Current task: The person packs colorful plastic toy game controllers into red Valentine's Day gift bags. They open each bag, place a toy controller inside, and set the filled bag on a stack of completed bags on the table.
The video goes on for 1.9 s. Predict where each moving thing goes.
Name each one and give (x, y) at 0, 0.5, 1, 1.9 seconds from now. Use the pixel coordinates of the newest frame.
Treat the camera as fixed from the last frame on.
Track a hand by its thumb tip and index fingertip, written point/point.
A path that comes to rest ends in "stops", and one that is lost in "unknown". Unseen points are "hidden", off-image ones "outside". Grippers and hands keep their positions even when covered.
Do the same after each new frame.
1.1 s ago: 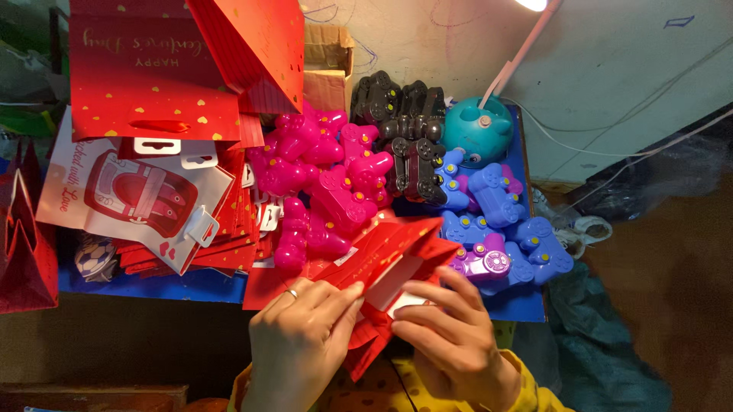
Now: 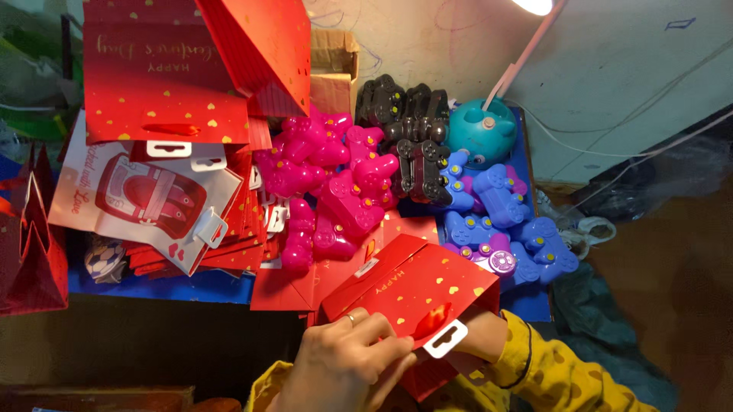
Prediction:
red Valentine's gift bag with gold hearts: (409, 298) (412, 311) (406, 304) (299, 259)
left hand: (409, 360)/(402, 351) (359, 306)/(353, 286) (344, 272)/(349, 267) (260, 310)/(257, 287)
right hand: (387, 323)/(376, 312) (385, 325)/(373, 313) (380, 324)/(368, 311) (406, 292)/(398, 254)

